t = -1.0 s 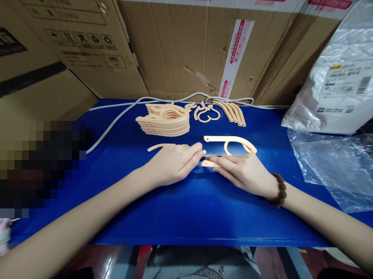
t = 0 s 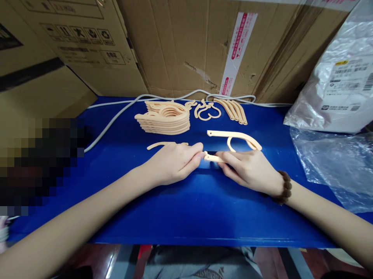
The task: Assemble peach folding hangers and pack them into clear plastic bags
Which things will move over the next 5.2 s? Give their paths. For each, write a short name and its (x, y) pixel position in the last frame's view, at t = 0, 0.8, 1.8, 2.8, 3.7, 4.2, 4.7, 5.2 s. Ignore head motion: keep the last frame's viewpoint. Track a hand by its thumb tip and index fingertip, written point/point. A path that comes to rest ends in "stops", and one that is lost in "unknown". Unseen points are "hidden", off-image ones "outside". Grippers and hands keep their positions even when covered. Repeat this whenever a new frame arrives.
peach folding hanger: (242, 141) (241, 140) (234, 147) (235, 147) (238, 144) (237, 142) (235, 139) (232, 138)
small peach hanger extension: (204, 153) (201, 157) (204, 160) (201, 161) (199, 164) (200, 162) (197, 157) (197, 159)
left hand: (202, 152)/(194, 160) (205, 161)/(193, 160) (202, 158)/(190, 161) (205, 163)/(190, 162) (208, 169)/(195, 162) (206, 161)/(193, 161) (203, 156)/(192, 157) (204, 159)/(192, 161)
right hand: (221, 163)/(217, 159) (219, 165)/(215, 158) (216, 166)/(210, 161) (217, 167)/(209, 159) (219, 163)/(211, 156) (218, 163)/(212, 157) (220, 158)/(220, 153) (221, 158)/(220, 151)

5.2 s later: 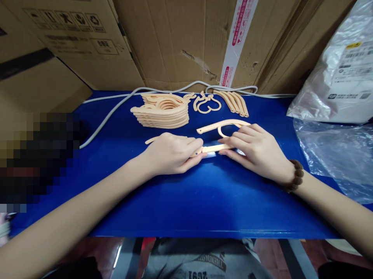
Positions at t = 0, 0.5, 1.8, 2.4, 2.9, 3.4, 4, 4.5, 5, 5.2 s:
peach folding hanger: (233, 130) (227, 132) (226, 150) (231, 149) (233, 149) (234, 147) (230, 147) (224, 150) (218, 156) (216, 158)
small peach hanger extension: (197, 152) (193, 148) (172, 134) (209, 143) (214, 147) (214, 146) (215, 148) (215, 157) hidden hidden
left hand: (204, 152)/(192, 154) (201, 147)/(191, 149) (192, 162)/(192, 164) (191, 147)/(200, 156) (191, 146)/(200, 155) (205, 160)/(200, 153) (203, 154)/(200, 152) (202, 154)/(202, 150) (203, 152)/(204, 147) (201, 149)/(203, 146)
right hand: (222, 151)/(221, 144) (228, 143)/(226, 135) (231, 141)/(225, 139) (235, 136)/(227, 132) (234, 136)/(227, 132) (233, 136)/(229, 133) (231, 139)/(228, 136) (229, 144)/(224, 142) (222, 154)/(221, 152) (219, 159)/(220, 157)

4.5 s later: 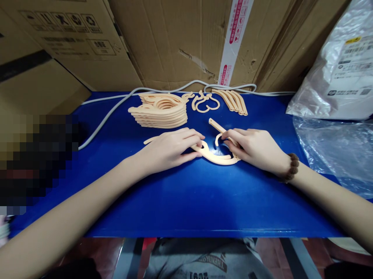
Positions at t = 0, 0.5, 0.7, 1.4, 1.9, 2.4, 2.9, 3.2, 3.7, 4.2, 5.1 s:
peach folding hanger: (223, 149) (217, 155) (214, 157) (198, 158) (199, 158) (199, 158) (199, 158) (199, 158) (210, 165) (188, 149) (199, 148)
small peach hanger extension: (151, 140) (151, 140) (151, 140) (151, 140) (174, 140) (183, 127) (201, 146) (212, 146) (224, 131) (229, 129) (230, 136)
left hand: (200, 153)/(201, 149) (201, 151)/(203, 146) (200, 148)/(201, 145) (202, 151)/(208, 146) (175, 140)/(169, 139) (176, 130)/(174, 129) (205, 144)/(195, 144) (216, 152)/(207, 152) (209, 156)/(207, 157) (188, 138)/(198, 136) (209, 162)/(207, 157)
right hand: (227, 143)/(222, 141) (220, 152)/(219, 151) (217, 158)/(219, 156) (212, 171)/(205, 166) (224, 159)/(226, 163) (226, 156)/(229, 160) (225, 157)/(210, 147) (220, 153)/(213, 138) (230, 136)/(224, 128) (235, 134)/(229, 128) (238, 139)/(225, 133)

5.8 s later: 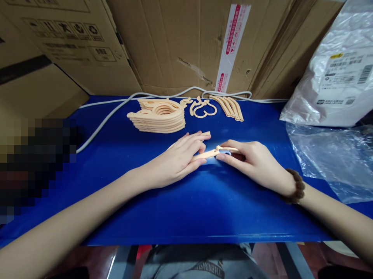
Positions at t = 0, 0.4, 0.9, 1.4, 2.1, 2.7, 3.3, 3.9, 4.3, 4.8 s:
peach folding hanger: (199, 152) (199, 154) (203, 150) (202, 151) (205, 153) (205, 154) (205, 155) (206, 157) (206, 159) (200, 172)
small peach hanger extension: (227, 149) (227, 150) (227, 156) (226, 158) (226, 160) (226, 161) (225, 161) (226, 165) (227, 166) (234, 186)
left hand: (205, 160)/(202, 158) (205, 160)/(204, 158) (206, 162)/(211, 157) (206, 163)/(209, 161) (207, 165)/(208, 167) (206, 165)/(207, 167) (205, 166)/(207, 167) (205, 168)/(208, 168) (206, 168)/(208, 169) (206, 172)/(204, 163)
right hand: (217, 156)/(218, 154) (218, 156)/(222, 160) (220, 158)/(229, 164) (221, 158)/(232, 161) (219, 163)/(234, 162) (217, 162)/(234, 161) (217, 164)/(232, 163) (216, 167)/(231, 165) (217, 168)/(230, 167) (217, 202)/(236, 182)

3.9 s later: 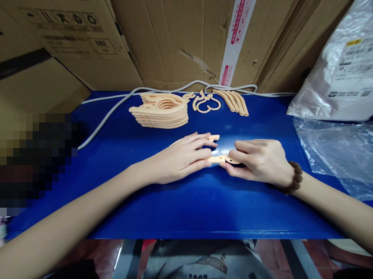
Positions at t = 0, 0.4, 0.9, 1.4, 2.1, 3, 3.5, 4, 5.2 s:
peach folding hanger: (211, 153) (211, 154) (206, 168) (202, 161) (201, 159) (200, 156) (201, 154) (206, 159) (213, 157)
small peach hanger extension: (231, 160) (232, 162) (241, 182) (240, 174) (227, 157) (211, 167) hidden hidden hidden
left hand: (210, 163)/(213, 164) (211, 163)/(213, 165) (211, 168)/(209, 159) (204, 153)/(213, 132) (206, 152)/(210, 131) (204, 149)/(210, 132) (196, 147)/(210, 139) (196, 147)/(211, 142) (208, 172)/(216, 138)
right hand: (222, 162)/(237, 161) (222, 163)/(236, 162) (223, 198)/(243, 178) (225, 205)/(225, 172) (218, 179)/(228, 161) (224, 170)/(210, 168) (226, 160)/(213, 160) (226, 155)/(216, 152) (217, 180)/(206, 153)

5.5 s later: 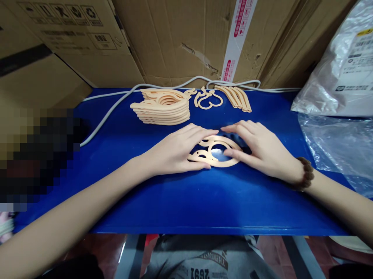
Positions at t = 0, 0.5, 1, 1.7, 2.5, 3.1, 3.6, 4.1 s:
peach folding hanger: (217, 151) (214, 139) (176, 88) (160, 91) (164, 92) stops
left hand: (210, 165)/(219, 133) (209, 157)/(214, 123) (181, 116)/(166, 59) (154, 107)/(152, 70) (156, 109)/(157, 75) (155, 110)/(152, 72) (148, 111)/(145, 76) (151, 116)/(143, 71)
right hand: (224, 154)/(222, 133) (231, 135)/(236, 145) (238, 125)/(229, 132) (227, 147)/(223, 146) stops

